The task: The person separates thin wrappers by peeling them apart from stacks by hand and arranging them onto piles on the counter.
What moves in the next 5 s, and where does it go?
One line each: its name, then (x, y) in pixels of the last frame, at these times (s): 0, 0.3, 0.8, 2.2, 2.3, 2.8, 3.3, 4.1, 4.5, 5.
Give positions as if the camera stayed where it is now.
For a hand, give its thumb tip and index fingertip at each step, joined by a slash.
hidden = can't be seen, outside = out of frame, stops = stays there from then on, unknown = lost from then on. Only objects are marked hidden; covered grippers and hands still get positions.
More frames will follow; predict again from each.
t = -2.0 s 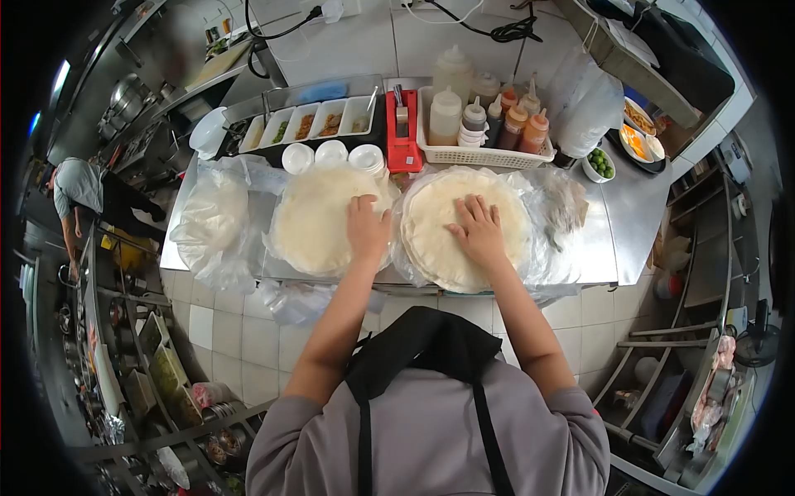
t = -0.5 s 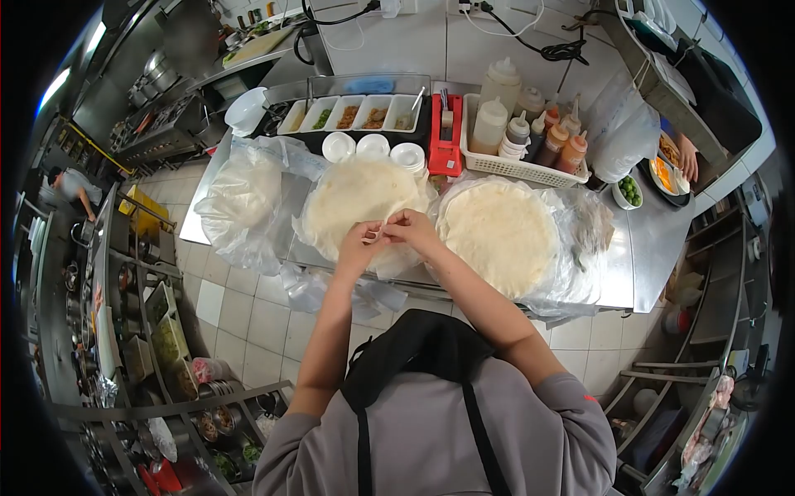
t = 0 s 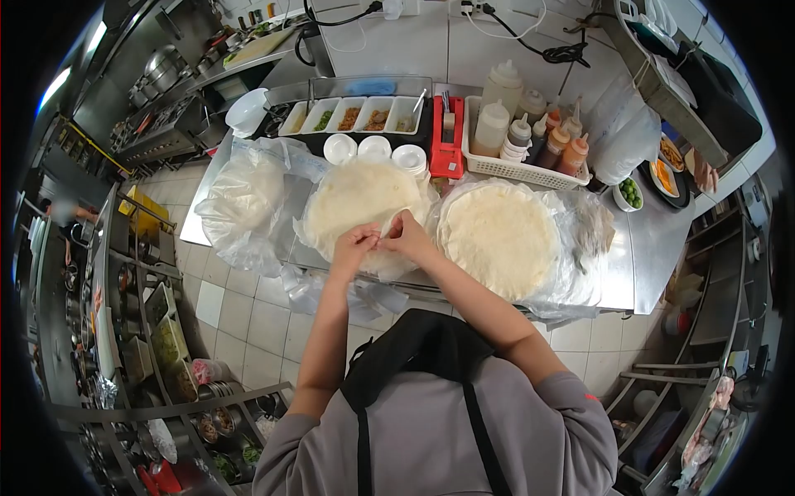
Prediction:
thin round wrapper: (365, 208) (365, 208) (367, 208) (404, 213) (402, 214) (400, 220) (393, 228) (389, 243) (387, 237) (385, 231)
thin round wrapper: hidden hidden hidden (401, 216) (399, 217) (397, 223) (391, 229) (386, 243) (385, 237) (381, 230)
left hand: (375, 238)/(376, 225) (373, 230)/(371, 219) (374, 219)/(373, 219) (367, 250)/(370, 261) (367, 243)/(369, 249) (366, 236)/(353, 214) (361, 209)/(358, 205) (359, 214)/(368, 208) (379, 205)/(375, 199) (356, 191)/(359, 194)
right hand: (382, 242)/(394, 226) (387, 236)/(395, 223) (383, 226)/(392, 219) (387, 215)/(393, 215) (384, 227)/(389, 224) (399, 201)/(402, 198) (412, 214)/(414, 210) (388, 205)/(392, 203) (392, 213)/(398, 211) (406, 196)/(415, 203)

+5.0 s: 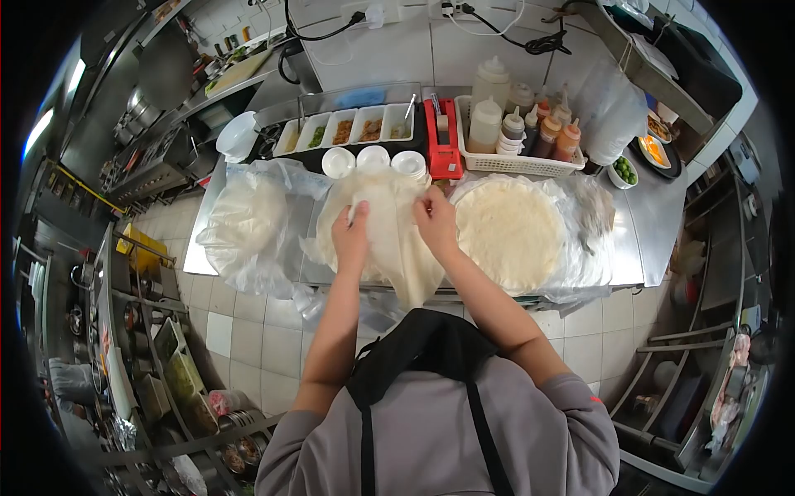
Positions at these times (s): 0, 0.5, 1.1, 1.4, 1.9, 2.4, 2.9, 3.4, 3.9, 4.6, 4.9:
thin round wrapper: (397, 238) (396, 241) (392, 210) (370, 205) (345, 224) (384, 205) (383, 213) (361, 211) (355, 212) (360, 211) (382, 203)
thin round wrapper: (393, 238) (392, 240) (390, 211) (367, 207) (343, 224) (381, 206) (380, 214) (358, 212) (349, 214) (353, 215) (364, 208)
left hand: (364, 202)/(366, 205) (359, 212)/(374, 212) (331, 185)/(346, 182) (316, 176)/(355, 167) (294, 198)/(331, 173) (370, 180)/(367, 184) (377, 169)/(376, 161) (330, 171)/(345, 162) (310, 172)/(334, 162) (306, 175)/(331, 163) (285, 182)/(297, 180)
right hand: (414, 201)/(423, 207) (404, 202)/(403, 199) (450, 177)/(447, 180) (410, 177)/(402, 171) (379, 188)/(390, 191) (395, 177)/(410, 179) (413, 177)/(414, 158) (391, 171)/(397, 154) (375, 160)/(382, 160) (371, 176)/(368, 175) (418, 157)/(415, 156)

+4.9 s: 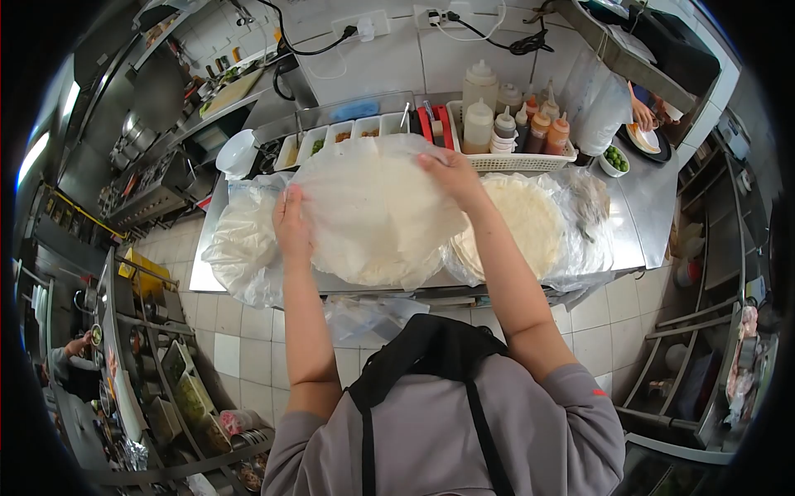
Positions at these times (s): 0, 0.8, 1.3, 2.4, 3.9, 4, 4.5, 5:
thin round wrapper: (388, 205) (521, 198) (512, 231) hidden hidden hidden hidden hidden
thin round wrapper: (370, 211) (267, 247) (328, 227) (501, 213) hidden hidden hidden hidden
batch of thin round wrappers: (512, 228) (512, 228) (512, 228) hidden (508, 227) (511, 222) (519, 223) (528, 204)
left hand: (292, 190)/(303, 187) (246, 205)/(252, 203) (270, 198)/(281, 199) (427, 192)/(432, 196) (462, 232)/(460, 235) (463, 237)/(455, 237) (490, 219)/(486, 220) (484, 229)/(482, 229)
right hand: (418, 159)/(415, 159) (512, 150)/(511, 157) (534, 197)/(532, 200) (552, 210)/(537, 193) (524, 215)/(521, 220) (537, 200)/(533, 203) (506, 233)/(505, 222) (546, 177)/(538, 180)

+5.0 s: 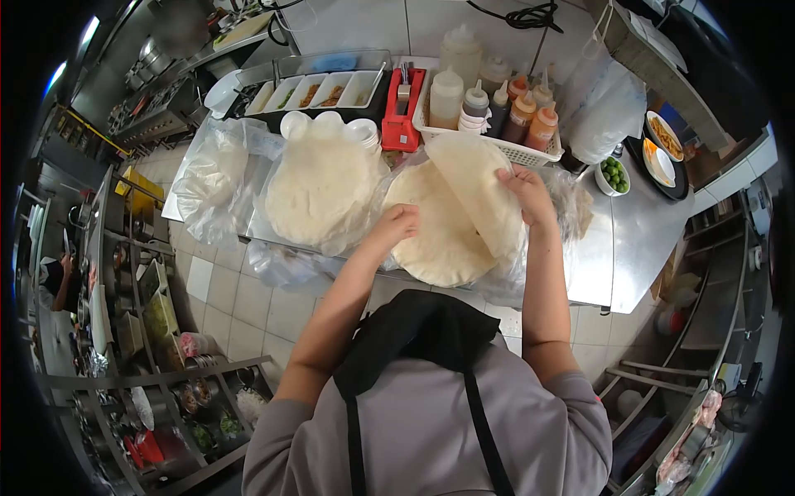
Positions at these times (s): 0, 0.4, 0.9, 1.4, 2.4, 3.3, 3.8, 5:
batch of thin round wrappers: (478, 196) (437, 214) (551, 164) (443, 220) (376, 172) (223, 152) (193, 157) (203, 172)
clear plastic bag of wrappers: (219, 177) (219, 177) (219, 177) (219, 177) (219, 177) (182, 170) (182, 169) (199, 168)
left hand: (414, 212)/(417, 210) (401, 188)/(423, 186) (395, 214)/(410, 210) (381, 205)/(405, 206) (310, 120)/(318, 124) (165, 188)/(177, 155) (162, 164)/(164, 130) (167, 183)/(177, 150)
right hand: (499, 170)/(490, 172) (435, 177)/(432, 173) (552, 111)/(542, 112) (394, 216)/(397, 213) (390, 157)/(374, 160) (215, 134)/(204, 136) (181, 152)/(176, 147) (198, 143)/(196, 139)

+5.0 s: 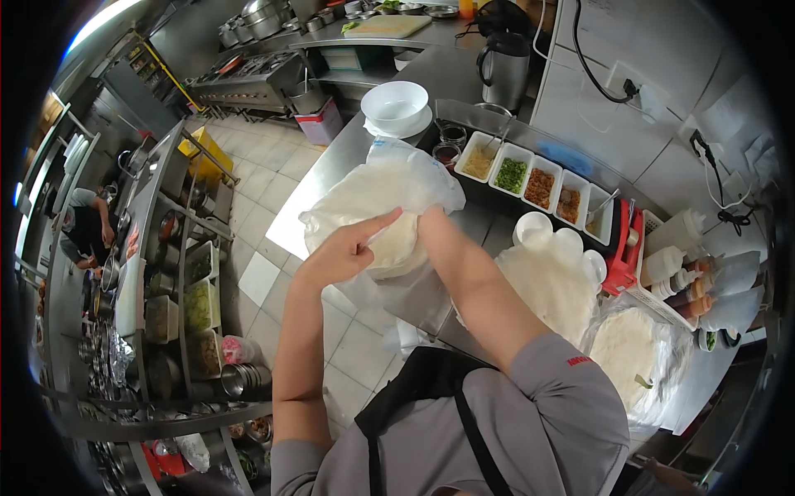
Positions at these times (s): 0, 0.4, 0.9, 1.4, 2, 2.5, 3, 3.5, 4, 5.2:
clear plastic bag of wrappers: (375, 217) (397, 224) (397, 232) stops
small green leaf strip: (643, 382) (643, 382) (643, 382) (643, 382) (637, 378) (657, 361) (676, 343) stops
left hand: (361, 254)/(397, 210) (404, 291)/(435, 265) (440, 233)/(427, 206) (517, 292)/(518, 277) (621, 386)/(629, 372) (630, 407)/(637, 391) (631, 406)/(632, 402) (646, 401)/(643, 396) (644, 395)/(640, 397) (652, 399)/(647, 397)
right hand: (380, 179)/(372, 170) (482, 197)/(464, 199) (513, 265)/(504, 267) (636, 360)/(637, 352) (646, 384)/(648, 382) (679, 359)/(681, 359) (664, 385)/(661, 384) (658, 388)/(659, 381) (651, 389)/(658, 378) (647, 384)/(648, 372)

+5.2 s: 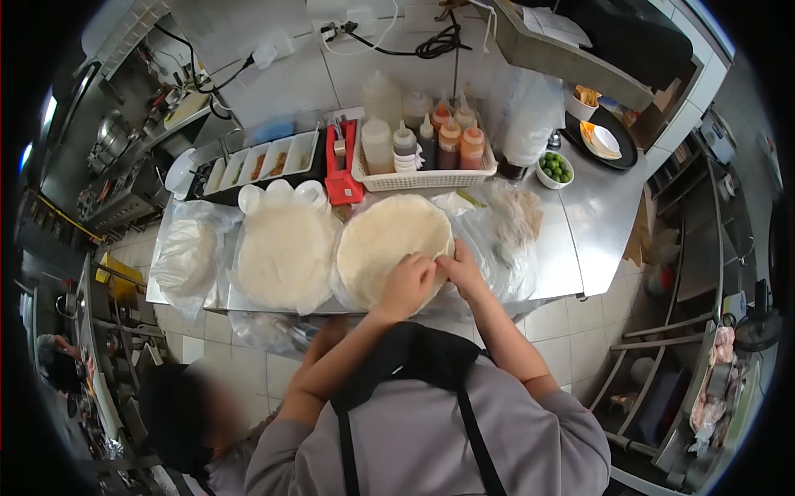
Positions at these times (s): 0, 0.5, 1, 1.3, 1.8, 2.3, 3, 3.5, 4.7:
thin stack of round wrappers: (393, 252) (448, 228) (522, 213) (517, 270) (512, 404) (557, 416) (572, 406) (568, 385) (570, 399)
left hand: (434, 267)/(430, 269) (484, 252)/(470, 253) (516, 244)/(502, 238) (495, 339)/(483, 325) (528, 472)/(512, 461) (586, 425)/(579, 422) (618, 385)/(611, 382) (603, 393)/(599, 390) (607, 430)/(596, 414)
right hand: (442, 258)/(442, 245) (482, 241)/(476, 219) (594, 215)/(577, 200) (609, 239)/(590, 238) (579, 368)/(549, 372) (584, 415)/(572, 423) (611, 386)/(601, 387) (606, 382)/(599, 380) (607, 383)/(597, 387)

